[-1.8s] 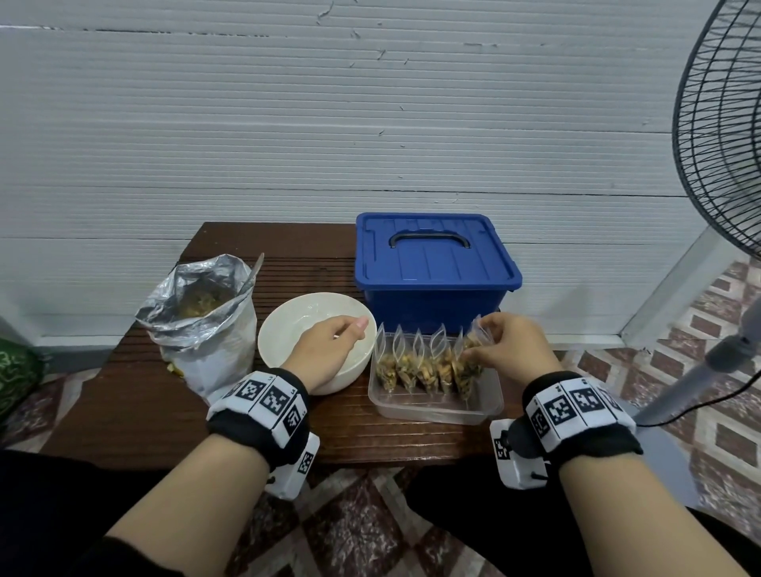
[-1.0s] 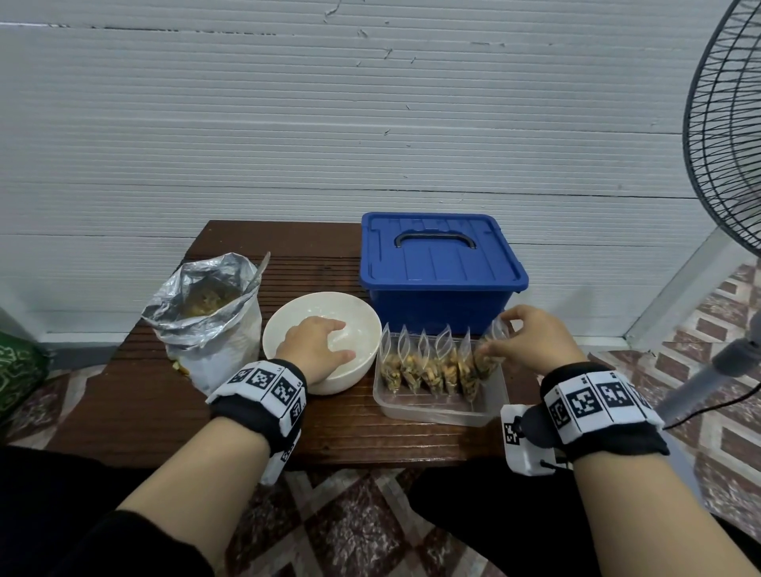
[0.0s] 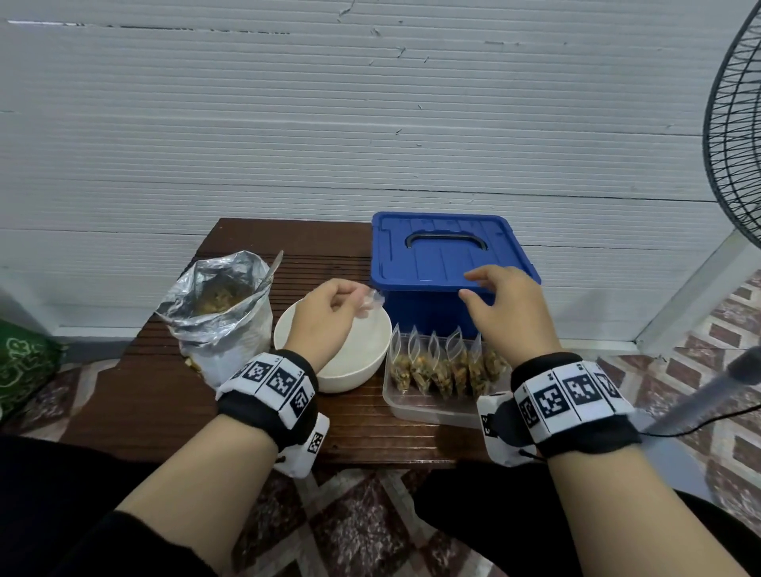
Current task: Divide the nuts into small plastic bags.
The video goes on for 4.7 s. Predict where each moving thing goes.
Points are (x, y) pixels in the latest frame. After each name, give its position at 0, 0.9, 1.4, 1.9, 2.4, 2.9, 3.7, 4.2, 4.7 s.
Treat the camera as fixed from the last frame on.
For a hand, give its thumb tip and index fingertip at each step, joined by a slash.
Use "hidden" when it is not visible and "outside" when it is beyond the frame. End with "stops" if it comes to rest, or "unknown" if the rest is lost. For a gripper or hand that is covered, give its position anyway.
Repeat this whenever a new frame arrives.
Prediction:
small clear zip bag: (371, 301) (400, 301) (402, 311) (405, 317) (404, 312) (341, 282) (186, 273) (184, 284) (181, 277)
metal spoon: (271, 272) (271, 272) (271, 272) (271, 272) (271, 272) (271, 272) (245, 279) (219, 294) (254, 279)
left hand: (360, 291)/(367, 291) (377, 288)/(375, 288) (419, 335)/(378, 262) (431, 352)/(420, 289) (421, 338)/(413, 297) (371, 315)/(352, 256) (216, 285)/(200, 255) (220, 301)/(207, 265) (208, 291)/(195, 257)
right hand: (461, 291)/(465, 276) (404, 324)/(408, 293) (422, 314)/(430, 276) (413, 300)/(424, 269) (420, 310)/(425, 279) (381, 254)/(380, 252) (262, 258)/(256, 267) (245, 276)/(242, 289) (317, 232)/(296, 251)

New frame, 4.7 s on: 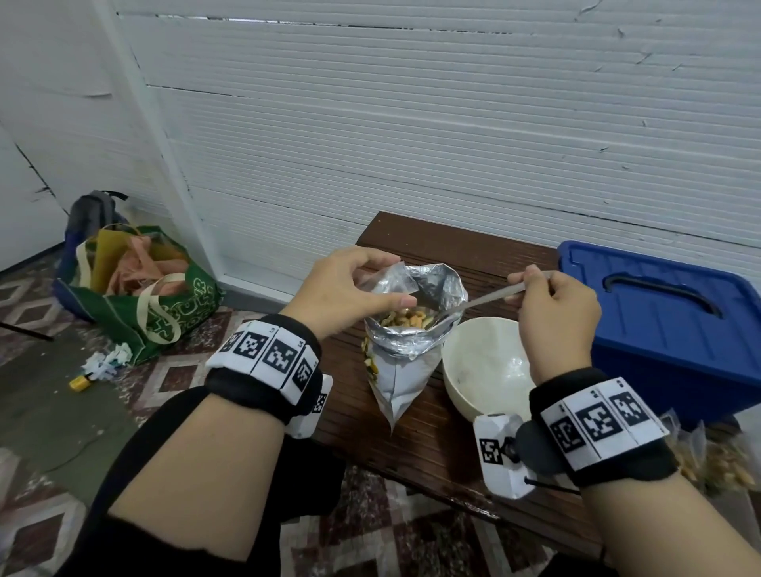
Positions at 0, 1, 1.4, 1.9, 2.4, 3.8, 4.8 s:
small clear zip bag: (390, 283) (398, 279) (390, 267) (393, 272) (389, 271) (385, 267) (384, 274)
metal spoon: (466, 305) (457, 244) (489, 244) (440, 302) (475, 290) (467, 259) (465, 295)
left hand: (416, 305)/(403, 264) (437, 303)/(425, 269) (415, 284)/(402, 263) (416, 289)/(404, 265) (413, 288)/(400, 263) (407, 277)/(394, 261) (410, 285)/(395, 269)
right hand: (534, 265)/(506, 281) (514, 199)/(488, 211) (561, 197)/(535, 207) (445, 278)/(434, 296) (524, 247)/(498, 264) (517, 210)/(494, 223) (513, 249)/(488, 269)

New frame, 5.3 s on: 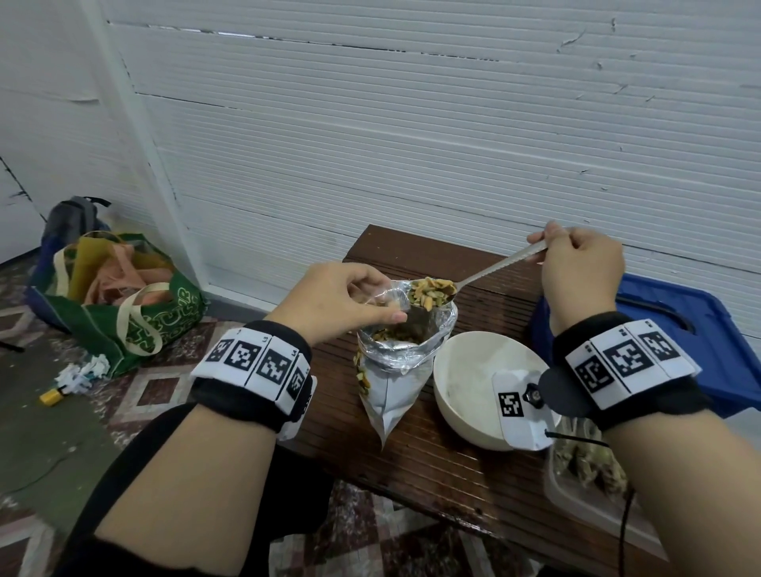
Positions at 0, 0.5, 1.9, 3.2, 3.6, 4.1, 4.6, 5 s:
small clear zip bag: (384, 297) (386, 297) (395, 264) (671, 423) (676, 484) (715, 523) (721, 527) (740, 533)
metal spoon: (485, 271) (463, 273) (443, 315) (456, 302) stops
left hand: (408, 319)/(397, 291) (420, 326)/(407, 288) (414, 273)/(414, 258) (677, 464)/(664, 380) (691, 510)/(676, 453) (738, 555)/(706, 499) (738, 561)/(709, 501) (723, 548)/(696, 500)
right hand: (554, 223)/(525, 239) (521, 227)/(494, 246) (453, 285)/(449, 297) (680, 389)/(675, 413) (693, 427)/(687, 452) outside/(750, 434) outside/(750, 433) (754, 415)/(728, 427)

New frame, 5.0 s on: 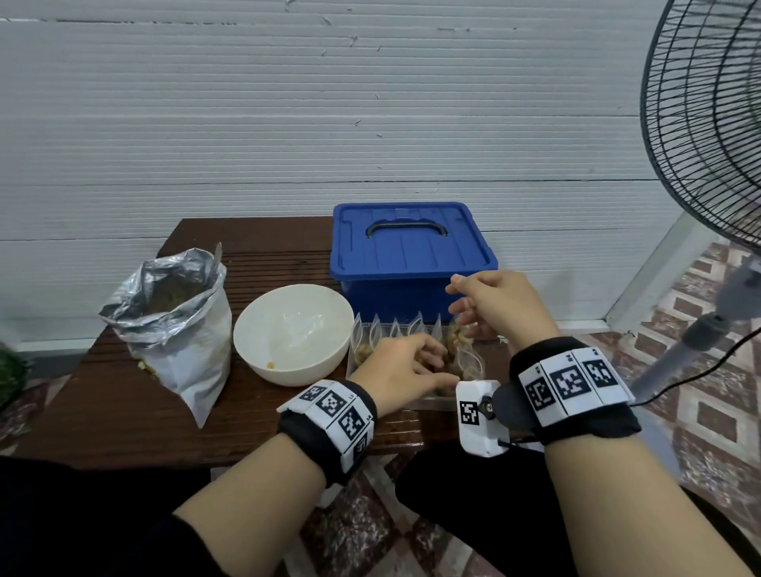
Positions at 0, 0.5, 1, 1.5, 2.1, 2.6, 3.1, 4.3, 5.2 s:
small clear zip bag: hidden hidden hidden (323, 291) (355, 277) (360, 291) (356, 289) (128, 257) (113, 255)
metal spoon: (216, 261) (216, 261) (216, 261) (216, 261) (216, 261) (216, 261) (216, 261) (212, 277) (238, 270)
left hand: (458, 380)/(447, 355) (327, 302)/(320, 296) (329, 346)/(314, 314) (315, 291)/(309, 291) (338, 285)/(311, 269) (392, 317)/(377, 259) (380, 303)/(366, 270) (157, 260)/(150, 250) (144, 260)/(142, 245)
right hand: (454, 276)/(445, 292) (419, 279)/(413, 293) (400, 289)/(395, 301) (380, 289)/(379, 302) (377, 282)/(383, 286) (363, 280)/(372, 294) (380, 285)/(374, 272) (201, 261)/(207, 276) (271, 230)/(254, 247)

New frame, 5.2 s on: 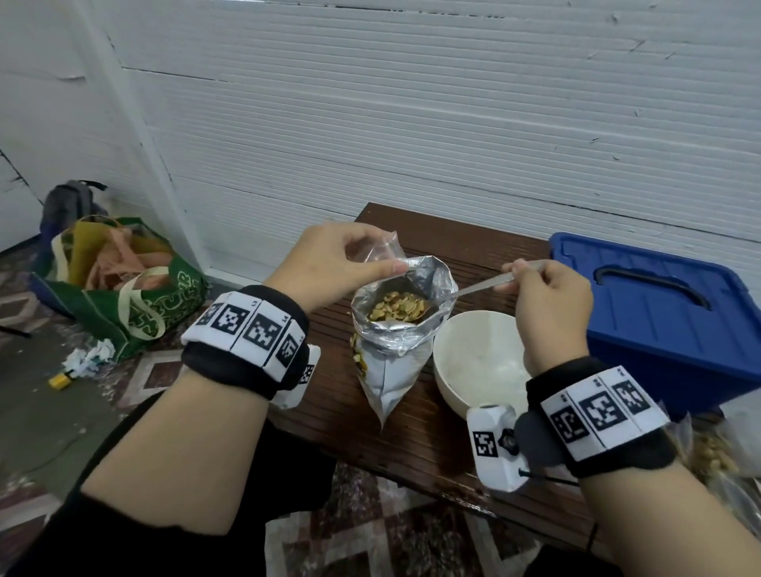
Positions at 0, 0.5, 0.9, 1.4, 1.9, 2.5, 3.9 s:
small clear zip bag: (379, 253) (384, 274) (396, 281) (375, 258) (376, 269) (377, 260) (377, 259)
metal spoon: (464, 292) (476, 257) (459, 258) (495, 213) (423, 299) (463, 283) (491, 213)
left hand: (410, 268)/(401, 248) (413, 301)/(404, 266) (429, 307)/(416, 269) (406, 260)/(392, 253) (411, 261)/(400, 265) (408, 263)/(397, 259) (403, 270)/(388, 249)
right hand: (524, 263)/(501, 276) (541, 225)/(519, 236) (505, 223)/(484, 244) (572, 171)/(552, 178) (428, 280)/(421, 284) (518, 248)/(496, 262) (566, 170)/(547, 181)

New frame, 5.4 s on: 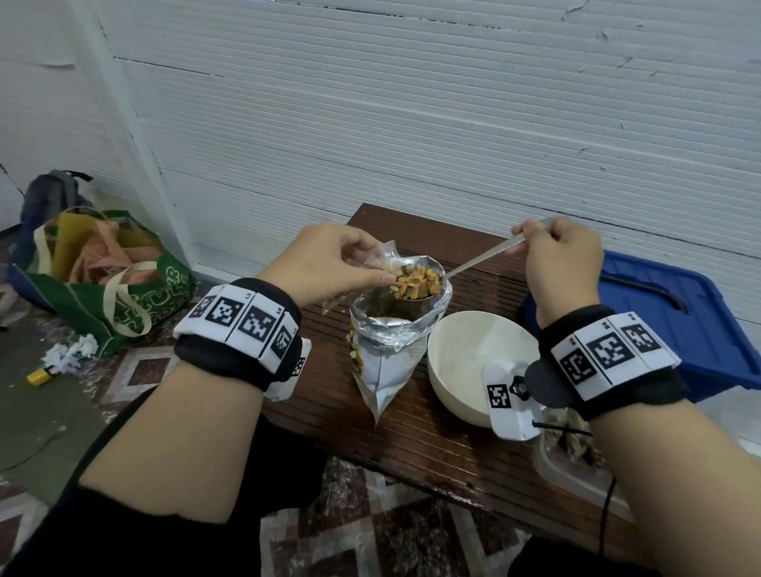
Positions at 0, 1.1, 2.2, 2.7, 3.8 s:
small clear zip bag: (371, 269) (385, 273) (390, 250) (480, 278) (676, 482)
metal spoon: (472, 262) (443, 235) (434, 295) hidden hidden
left hand: (396, 282)/(389, 261) (420, 289)/(404, 262) (410, 238)/(412, 215) (504, 269)/(505, 231) (694, 477)/(674, 450)
right hand: (534, 222)/(509, 239) (489, 198)/(469, 207) (453, 256)/(453, 270) (542, 229)/(520, 267) (731, 381)/(693, 398)

